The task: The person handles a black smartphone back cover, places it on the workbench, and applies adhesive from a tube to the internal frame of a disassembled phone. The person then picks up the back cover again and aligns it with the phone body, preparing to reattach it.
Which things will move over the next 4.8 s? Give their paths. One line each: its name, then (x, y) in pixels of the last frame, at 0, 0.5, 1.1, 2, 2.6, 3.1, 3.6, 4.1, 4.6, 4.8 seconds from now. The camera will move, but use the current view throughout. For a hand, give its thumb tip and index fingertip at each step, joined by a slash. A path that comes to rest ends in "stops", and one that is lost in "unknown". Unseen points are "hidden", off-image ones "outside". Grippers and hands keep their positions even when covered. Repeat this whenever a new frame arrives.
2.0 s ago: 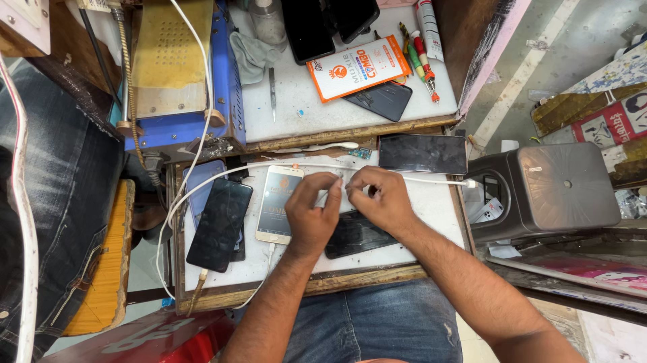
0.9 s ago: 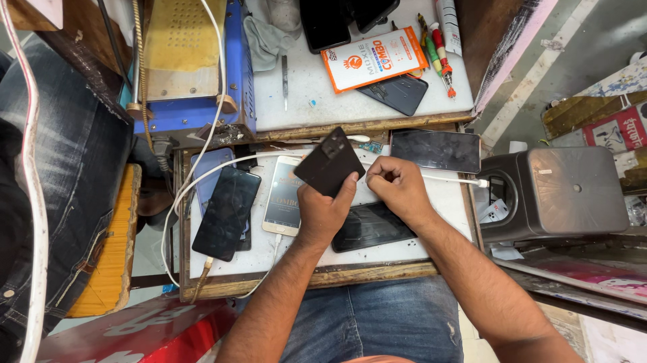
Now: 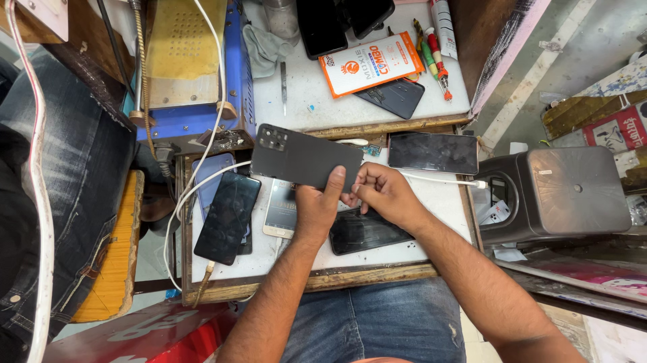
black smartphone back cover: (306, 158) (305, 162) (319, 165) stops
left hand: (341, 170)/(347, 179) (342, 172)/(347, 177) (356, 178)/(358, 179) stops
right hand: (353, 186)/(352, 189) (354, 189)/(356, 189) (377, 161)/(369, 168) (378, 163)/(374, 172) (378, 166)/(362, 166) (375, 170)/(360, 166) (380, 165)/(368, 174) (376, 171)/(360, 170) (375, 167)/(360, 174) (376, 169)/(357, 167)

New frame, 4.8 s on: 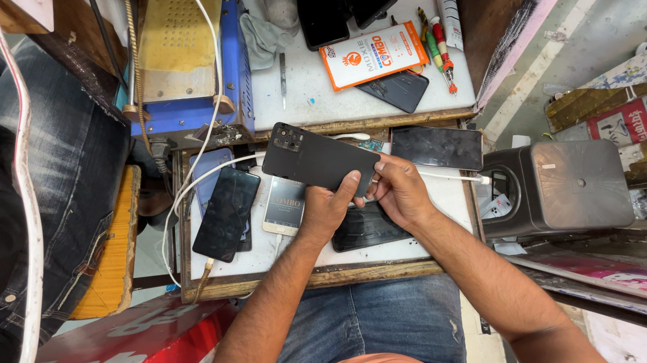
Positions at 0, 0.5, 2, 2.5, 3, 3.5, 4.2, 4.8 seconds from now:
black smartphone back cover: (320, 159) (318, 159) (316, 158) (314, 158) (313, 159) (313, 159) (310, 161) (334, 137)
left hand: (357, 174)/(362, 177) (354, 171)/(360, 175) (353, 170)/(358, 175) (352, 171)/(357, 176) (351, 170)/(357, 176) (351, 171)/(356, 176) (347, 172)/(352, 177) (306, 203)/(298, 191)
right hand: (378, 164)/(358, 162) (372, 172)/(353, 166) (366, 171)/(349, 166) (365, 174)/(351, 171) (366, 174)/(350, 169) (364, 169)/(347, 168) (358, 171)/(341, 163) (369, 171)/(365, 140)

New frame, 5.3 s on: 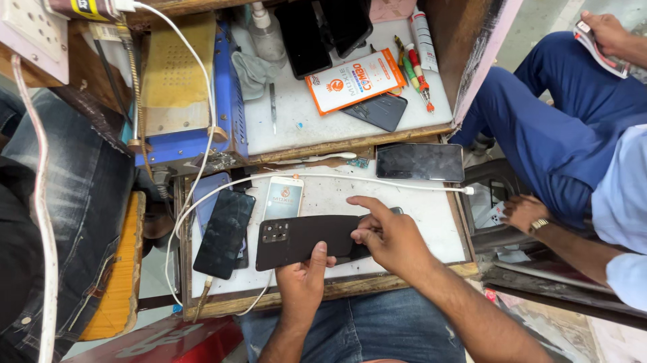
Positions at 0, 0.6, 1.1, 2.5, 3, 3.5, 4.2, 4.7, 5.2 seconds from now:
black smartphone back cover: (306, 241) (293, 250) (287, 255) (282, 227) (289, 138) stops
disassembled phone body: (359, 240) (359, 240) (359, 240) (387, 223) (380, 228) (354, 242) (352, 235) stops
white adhesive tube: (424, 40) (424, 40) (424, 40) (424, 40) (424, 40) (424, 40) (424, 40) (420, 25) (407, 143)
left hand: (323, 246)/(324, 242) (314, 258)/(321, 258) (322, 266)/(327, 258) (285, 256)/(270, 234) (296, 193)/(275, 177) (323, 238)/(331, 225) (327, 260)/(333, 249) (320, 266)/(322, 255) (324, 357)/(333, 312)
right hand: (358, 234)/(352, 201) (366, 259)/(359, 247) (373, 237)/(367, 231) (417, 196)/(377, 186) (411, 200)/(371, 190) (433, 206)/(421, 186) (425, 77)/(421, 57) (422, 32)/(424, 14) (447, 144)/(456, 139)

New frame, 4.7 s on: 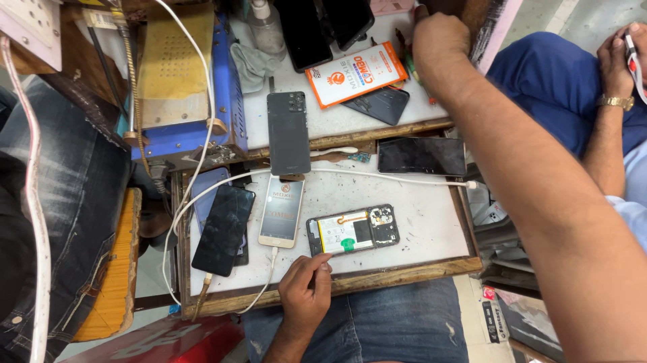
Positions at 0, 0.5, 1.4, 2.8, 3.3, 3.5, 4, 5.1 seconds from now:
white adhesive tube: (421, 18) (409, 137) (353, 291) (273, 249) (276, 250) (277, 247) (278, 255) (282, 263)
left hand: (320, 263)/(322, 253) (327, 355)/(336, 309) (347, 313)/(340, 290) (272, 256)/(261, 246) (277, 255)/(266, 245) (276, 255)/(265, 244) (278, 258)/(268, 248) (282, 263)/(269, 253)
right hand: (423, 26)/(424, 8) (449, 139)/(458, 133) (383, 269)/(397, 282) (361, 276)/(337, 257) (357, 273)/(337, 257) stops

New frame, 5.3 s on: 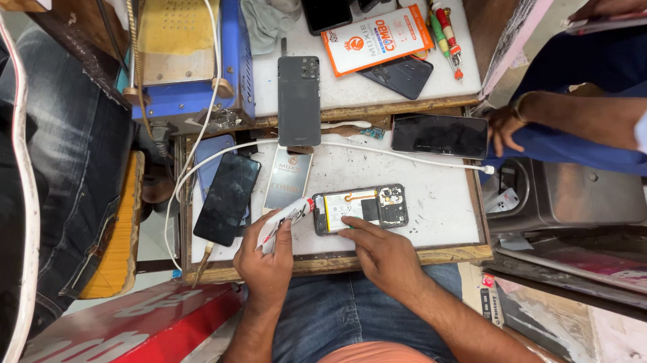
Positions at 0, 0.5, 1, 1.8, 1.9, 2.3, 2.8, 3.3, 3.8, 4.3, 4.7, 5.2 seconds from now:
white adhesive tube: (284, 222) (285, 237) (284, 250) (288, 251) (291, 249) (290, 248) (300, 243) (310, 241) (321, 238) (331, 235) (341, 232) (349, 230)
left hand: (286, 225)/(273, 214) (287, 242)/(273, 231) (285, 250)/(272, 237) (288, 253)/(277, 242) (289, 251)/(278, 241) (291, 249)/(281, 240) (298, 245)/(290, 236) (307, 242)/(298, 232) (317, 238)/(309, 228) (331, 235)/(322, 224) (340, 232)/(331, 224) (349, 231)/(341, 220)
right hand: (360, 247)/(343, 232) (394, 232)/(381, 223) (564, 187)/(562, 183) (418, 232)/(409, 224) (418, 230)/(410, 221) (433, 227)/(425, 220) (454, 217)/(446, 213) (451, 216)/(442, 212) stops

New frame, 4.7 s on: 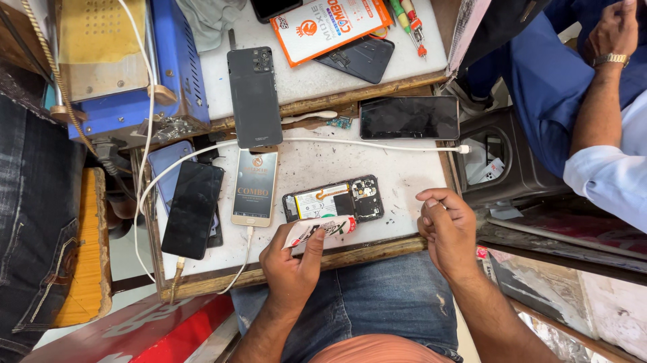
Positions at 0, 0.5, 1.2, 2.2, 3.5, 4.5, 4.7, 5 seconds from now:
white adhesive tube: (320, 230) (329, 227) (344, 220) (342, 207) (336, 183) (321, 183) (329, 181) (322, 182)
left hand: (319, 230)/(310, 222) (328, 228)/(320, 217) (346, 221)/(337, 210) (343, 207)/(334, 194) (337, 184)/(326, 173) (322, 181)/(311, 173) (330, 179)/(319, 169) (323, 179)/(313, 173)
right hand: (430, 202)/(420, 199) (429, 201)/(419, 198) (427, 201)/(417, 198) (439, 205)/(430, 202) (453, 204)/(446, 195) (450, 202)/(441, 197) stops

